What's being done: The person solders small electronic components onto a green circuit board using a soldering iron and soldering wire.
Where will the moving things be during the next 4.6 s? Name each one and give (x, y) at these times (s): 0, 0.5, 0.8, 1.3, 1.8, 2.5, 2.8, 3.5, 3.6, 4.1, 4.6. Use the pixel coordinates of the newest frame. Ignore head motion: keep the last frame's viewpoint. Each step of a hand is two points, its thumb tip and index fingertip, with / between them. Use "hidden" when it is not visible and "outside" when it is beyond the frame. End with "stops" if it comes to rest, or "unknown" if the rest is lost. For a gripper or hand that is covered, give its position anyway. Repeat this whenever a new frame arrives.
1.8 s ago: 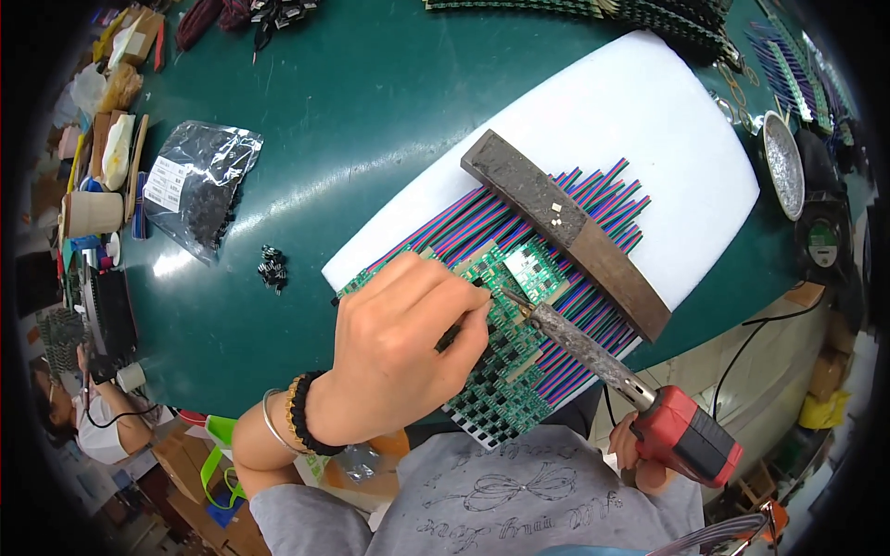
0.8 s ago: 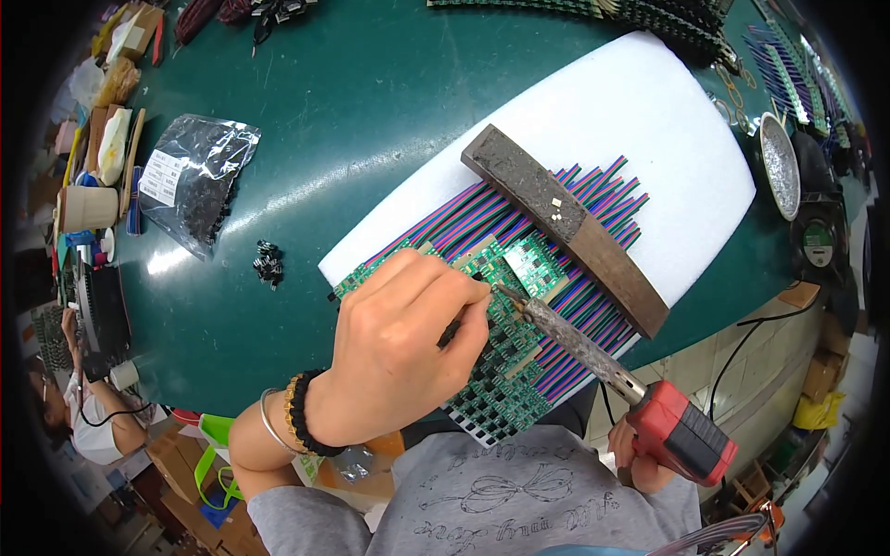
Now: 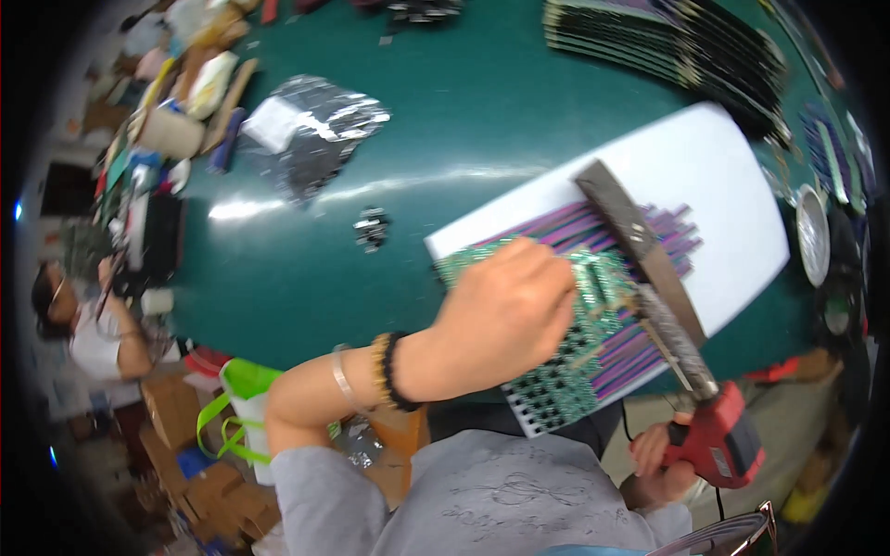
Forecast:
red soldering gun: (712, 410) (722, 395) (719, 392) (687, 389) (686, 376) (704, 443) (676, 446) (675, 439) (671, 435) (680, 450) (732, 440)
left hand: (559, 294)/(558, 290) (386, 242)/(380, 232) (381, 238)/(379, 235) (577, 435)/(597, 422) (568, 451)/(607, 426) (552, 311)/(561, 307) (556, 311)/(562, 307) (556, 311)/(560, 308) (557, 310)/(561, 307) (552, 312)/(559, 309) (549, 307)/(554, 305)
right hand: (687, 477)/(679, 406) (693, 467)/(689, 389) (691, 460)/(688, 393) (607, 435)/(641, 390) (607, 440)/(641, 380) (672, 518)/(671, 431) (658, 508)/(641, 491) (631, 510)/(645, 471) (628, 508)/(645, 467) (659, 488)/(642, 487) (691, 475)/(695, 455)

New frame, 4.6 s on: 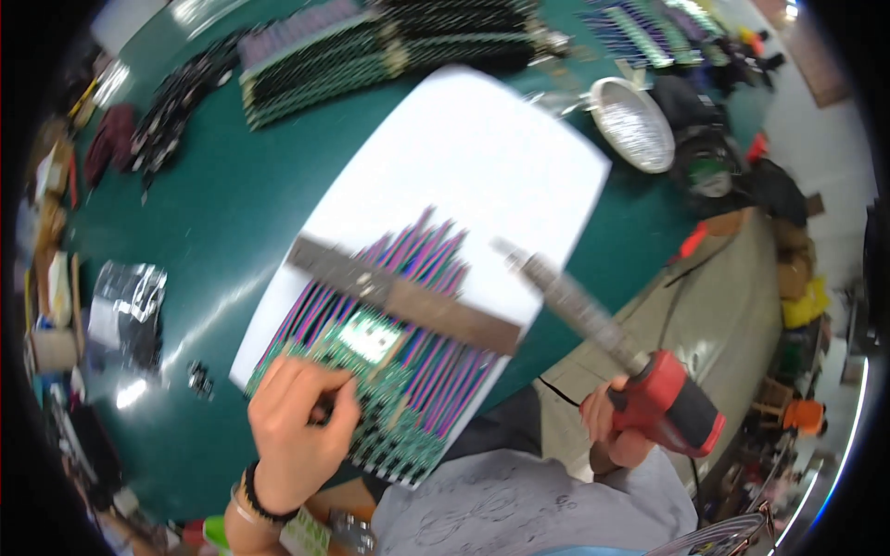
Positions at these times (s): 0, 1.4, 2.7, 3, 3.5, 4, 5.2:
red soldering gun: (651, 379) (538, 346) (603, 378) (577, 388) (581, 395) (577, 391) (588, 328)
left hand: (348, 380)/(345, 380) (416, 485)/(422, 474) (342, 360)/(334, 346) (344, 366)/(335, 351) (345, 364)/(337, 350) (346, 362)/(339, 351) (218, 392)/(208, 386)
right hand: (618, 441)/(618, 412) (501, 449)/(496, 371) (636, 442)/(569, 377) (626, 443)/(582, 437) (617, 436)/(569, 421) (611, 437)/(560, 410) (609, 408)/(563, 339)

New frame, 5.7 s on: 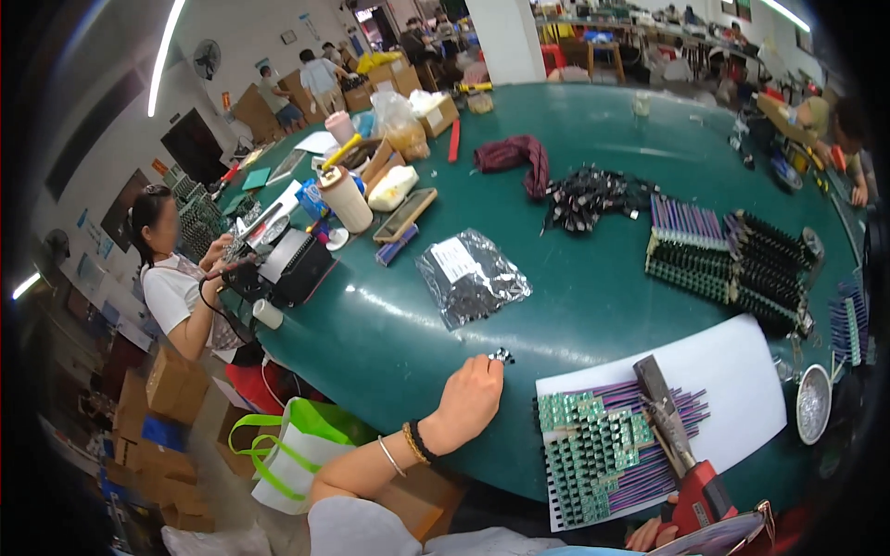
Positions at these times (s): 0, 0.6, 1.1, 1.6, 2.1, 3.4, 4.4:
red soldering gun: (695, 484) (687, 471) (684, 452) (679, 470) (690, 497) (662, 555) (716, 519)
left hand: (491, 379)/(490, 378) (491, 379)/(492, 374) (591, 496)/(611, 480) (590, 526)/(618, 507) (596, 460)/(610, 451) unknown
right hand: (641, 541)/(661, 510) (643, 523)/(663, 490) (620, 505)/(628, 493) (620, 519)/(660, 483) outside/(660, 501) outside outside/(690, 523)

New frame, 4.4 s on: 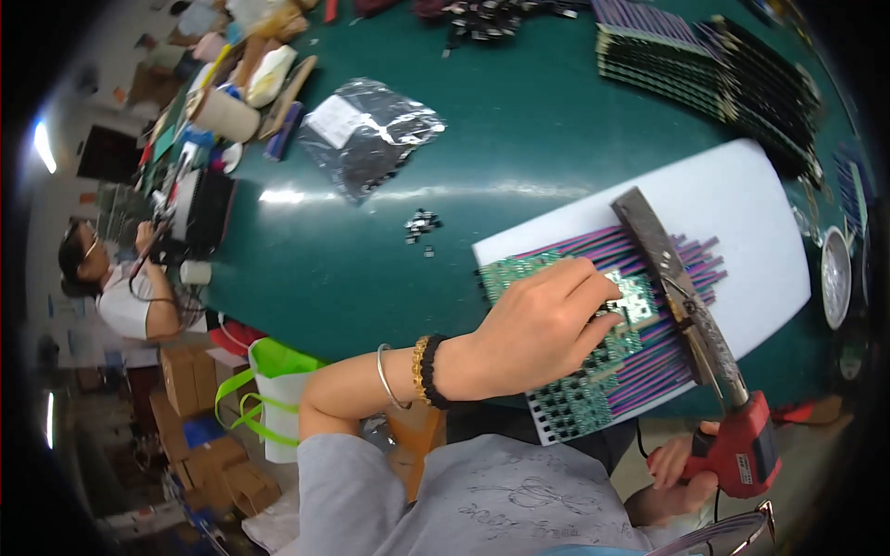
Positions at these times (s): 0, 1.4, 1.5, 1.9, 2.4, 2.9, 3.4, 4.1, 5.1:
red soldering gun: (741, 420) (726, 410) (720, 406) (695, 382) (733, 388) (732, 445) (687, 462) (684, 460) (677, 455)
small black capacitor: hidden hidden hidden (624, 467) (630, 453) (605, 315) stops
left hand: (591, 303)/(594, 295) (452, 302)/(453, 295) (523, 396)/(530, 386) (593, 480)/(615, 464) (601, 462)/(629, 441) (588, 318)/(599, 312) stops
right hand: (713, 488)/(711, 417) (659, 455)/(690, 402) (642, 455)/(683, 401) (614, 465)/(656, 402) (617, 464)/(674, 398) (669, 522)/(698, 430) (644, 502)/(645, 499) (634, 506)/(645, 499) (631, 504)/(644, 499)

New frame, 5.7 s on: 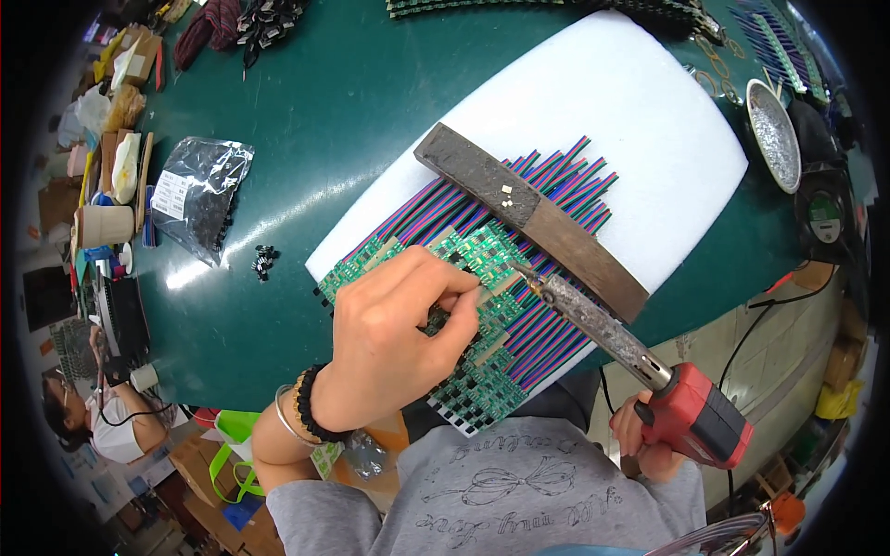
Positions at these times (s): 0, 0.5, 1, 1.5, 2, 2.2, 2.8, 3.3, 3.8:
red soldering gun: (677, 391) (721, 392) (738, 349) (747, 260) (601, 232) (591, 219) (591, 213) (610, 207) (666, 205)
stack of green circuit boards with ribbon wires: (492, 265) (492, 265) (492, 265) (492, 265) (492, 265) (492, 265) (492, 265) (478, 256) (386, 263)
left hand: (462, 296)/(463, 290) (470, 284)/(460, 289) (302, 267)/(298, 264) (356, 254)/(358, 237) (380, 269)/(381, 249) (380, 256)/(376, 248) (398, 222)/(392, 219) (506, 221)/(454, 224) (384, 182)/(390, 195)
right hand: (633, 441)/(638, 441) (683, 477)/(665, 385) (667, 381)/(700, 342) (690, 313)/(732, 280) (606, 287)/(637, 243) (597, 283)/(631, 232) (598, 282)/(629, 234) (610, 280)/(640, 243) (622, 268)/(671, 246)

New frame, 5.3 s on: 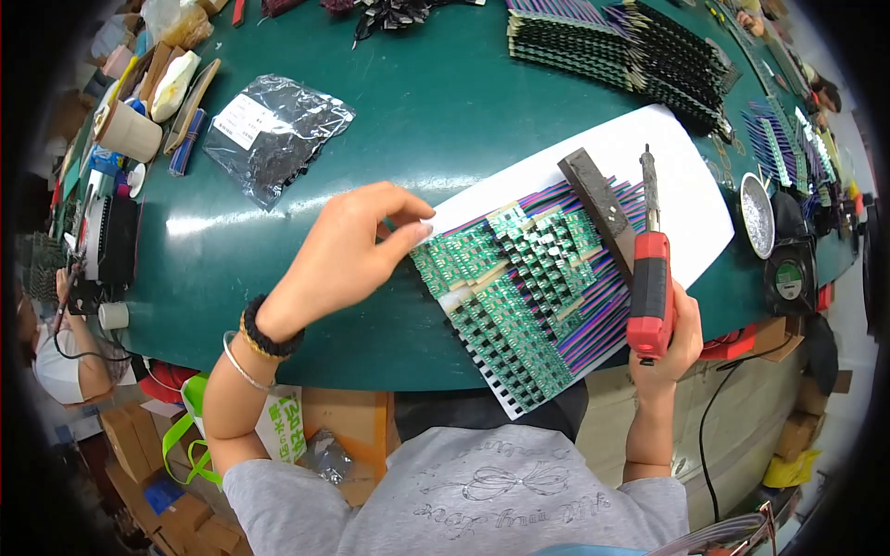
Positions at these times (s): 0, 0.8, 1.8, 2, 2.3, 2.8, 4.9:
red soldering gun: (651, 254) (725, 281) (721, 302) (721, 304) (727, 311) (727, 316) (697, 313)
green circuit board strip with ribbon wires: (459, 256) (472, 254) (482, 253) (482, 254) (475, 256) stops
left hand: (425, 227)/(427, 214) (452, 255)/(461, 235) (456, 243)/(463, 234) (456, 244)/(463, 233) (447, 243)/(454, 231) (462, 239)/(461, 232) (444, 265)/(448, 245)
right hand: (647, 304)/(671, 275) (673, 322)/(683, 307) (669, 334)/(673, 324) (669, 334)/(673, 324) (672, 338)/(679, 328) (671, 339)/(678, 330) (625, 371)/(666, 308)

